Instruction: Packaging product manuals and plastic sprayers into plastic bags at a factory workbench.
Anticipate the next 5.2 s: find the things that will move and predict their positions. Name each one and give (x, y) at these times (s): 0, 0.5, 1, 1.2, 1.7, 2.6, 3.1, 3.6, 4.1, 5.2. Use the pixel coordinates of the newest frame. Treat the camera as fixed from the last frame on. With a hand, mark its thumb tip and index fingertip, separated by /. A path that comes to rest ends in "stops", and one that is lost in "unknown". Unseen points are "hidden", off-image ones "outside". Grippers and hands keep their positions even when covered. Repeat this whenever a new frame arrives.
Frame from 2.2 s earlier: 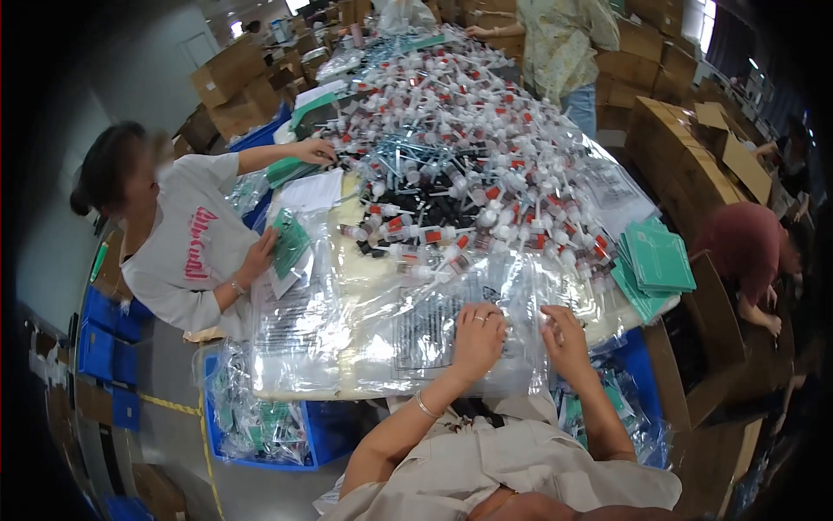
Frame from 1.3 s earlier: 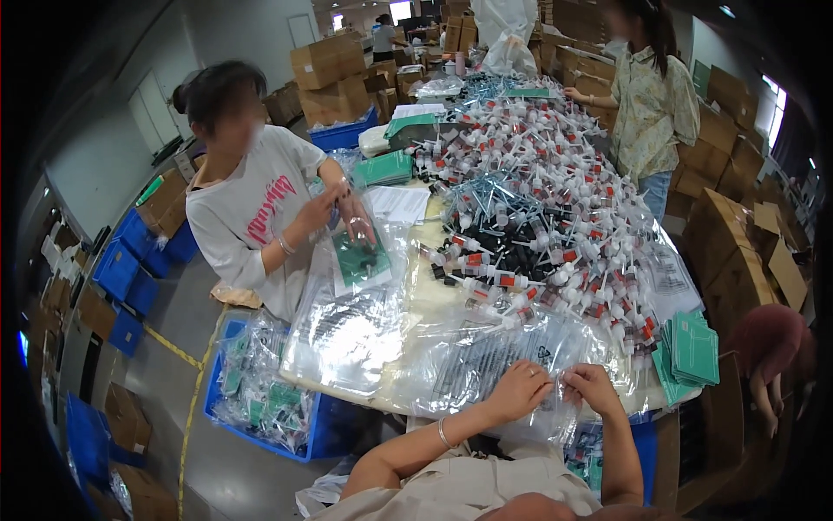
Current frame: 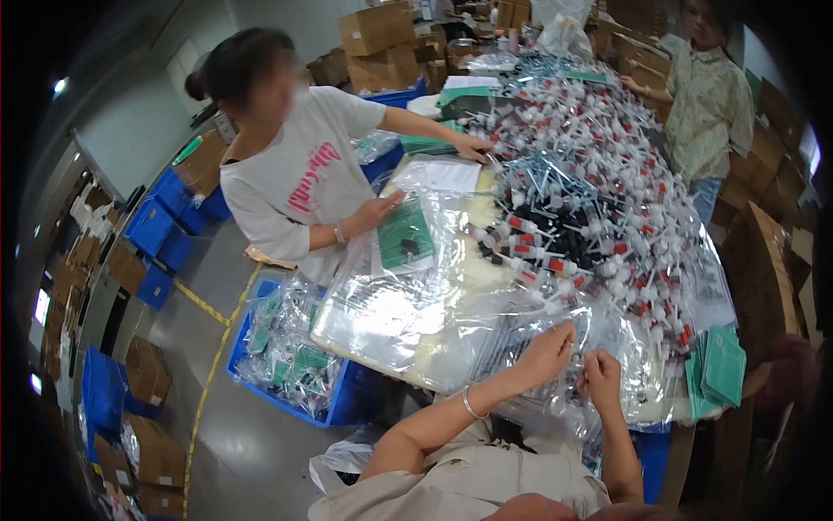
clear plastic bag with printed warning: (527, 349) (557, 347) (565, 368) (565, 371) (562, 371) (571, 364) (575, 370) (567, 371) (564, 370) (558, 363)
green product manual: (724, 367) (724, 367) (724, 367) (726, 366) (726, 365) (567, 341) (567, 341) (557, 336) (551, 336) (564, 330)
white instruction sheet: hidden hidden hidden hidden hidden hidden hidden hidden (694, 311) (755, 244)
bundle of clear plastic bags: (709, 287) (709, 287) (709, 287) (709, 287) (709, 287) (709, 287) (709, 287) (708, 277) (701, 271) (716, 273)
left hand: (568, 343)/(569, 340) (537, 333)/(569, 309) (529, 340)/(558, 323) (529, 340)/(555, 324) (529, 344)/(553, 327) (540, 331)/(539, 336) (539, 333)/(533, 342) (531, 331)/(528, 334) (525, 330)/(523, 335) (534, 324)/(533, 328)
right hand: (587, 355)/(585, 369) (581, 374)/(591, 368) (692, 375)/(707, 353) (703, 389)/(716, 364) (706, 386)/(710, 373) (638, 340)/(640, 325) (733, 323)/(738, 325) (732, 296)/(726, 302) (727, 313)/(729, 309) (774, 225)/(779, 218)

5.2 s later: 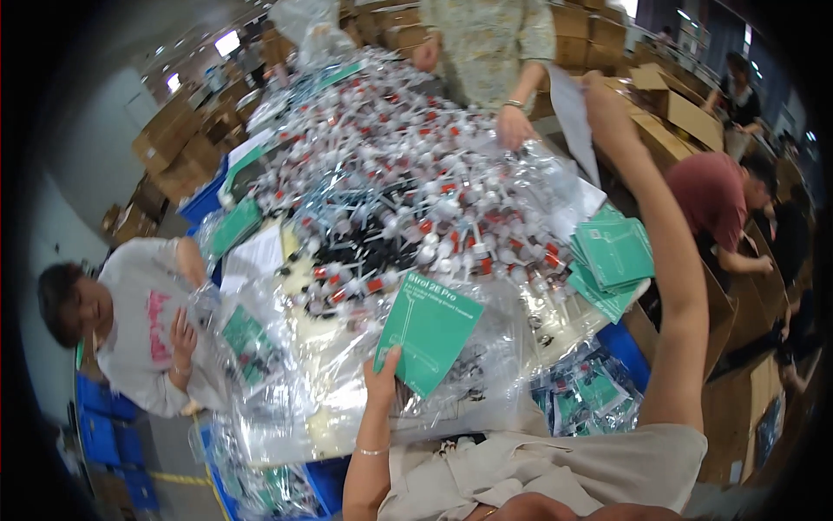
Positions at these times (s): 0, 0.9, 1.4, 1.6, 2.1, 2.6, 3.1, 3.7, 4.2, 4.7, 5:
clear plastic bag with printed warning: (442, 365) (443, 368) (453, 381) (453, 375) (427, 367) (426, 380) (437, 374) (442, 374) (435, 371) (434, 367) (429, 368)
green product manual: (427, 333) (420, 356) (467, 339) (470, 335) (506, 287) (492, 370) (459, 369) (422, 378) stops
white instruction sheet: (573, 124) (434, 293) (502, 295) (498, 300) (522, 275) (510, 349) (480, 358) (443, 362) stops
handful of red and white plastic sprayers: hidden hidden hidden hidden hidden hidden hidden (554, 286) (538, 253) (427, 196) (428, 171)
left hand: (394, 349)/(399, 350) (388, 345)/(395, 349) (434, 343)/(422, 343) (434, 335)/(417, 345) (409, 343)/(400, 337) (451, 378)/(453, 332) (463, 388)/(469, 339) (445, 376)/(444, 338) (444, 377)/(446, 337) (442, 372)/(447, 336) (442, 365)/(441, 329)
right hand: (585, 91)/(587, 81) (486, 272)/(474, 275) (526, 308)/(515, 299) (512, 300)/(506, 301) (555, 295)/(551, 288) (534, 366)/(525, 359) (504, 377)/(501, 369) (546, 328)/(568, 298) (524, 288)/(543, 248) (432, 224)/(420, 186) (417, 186)/(418, 154)

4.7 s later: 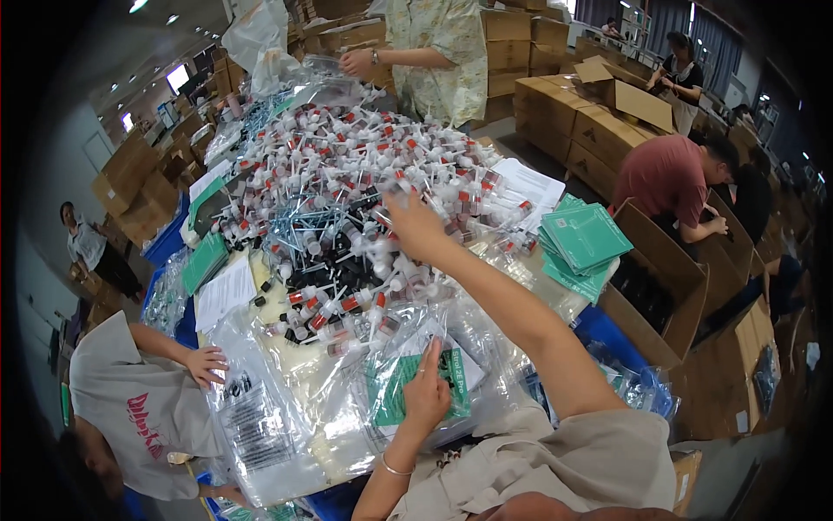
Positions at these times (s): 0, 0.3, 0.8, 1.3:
handful of red and white plastic sprayers: (397, 206) (396, 181) (458, 189) (383, 212)
left hand: (435, 379)/(435, 342) (434, 371)/(428, 336) (444, 365)/(441, 332) (441, 359)/(438, 329)
right hand: (404, 233)/(389, 196) (386, 197)/(383, 166) (453, 179)/(481, 176) (371, 221)/(381, 192)

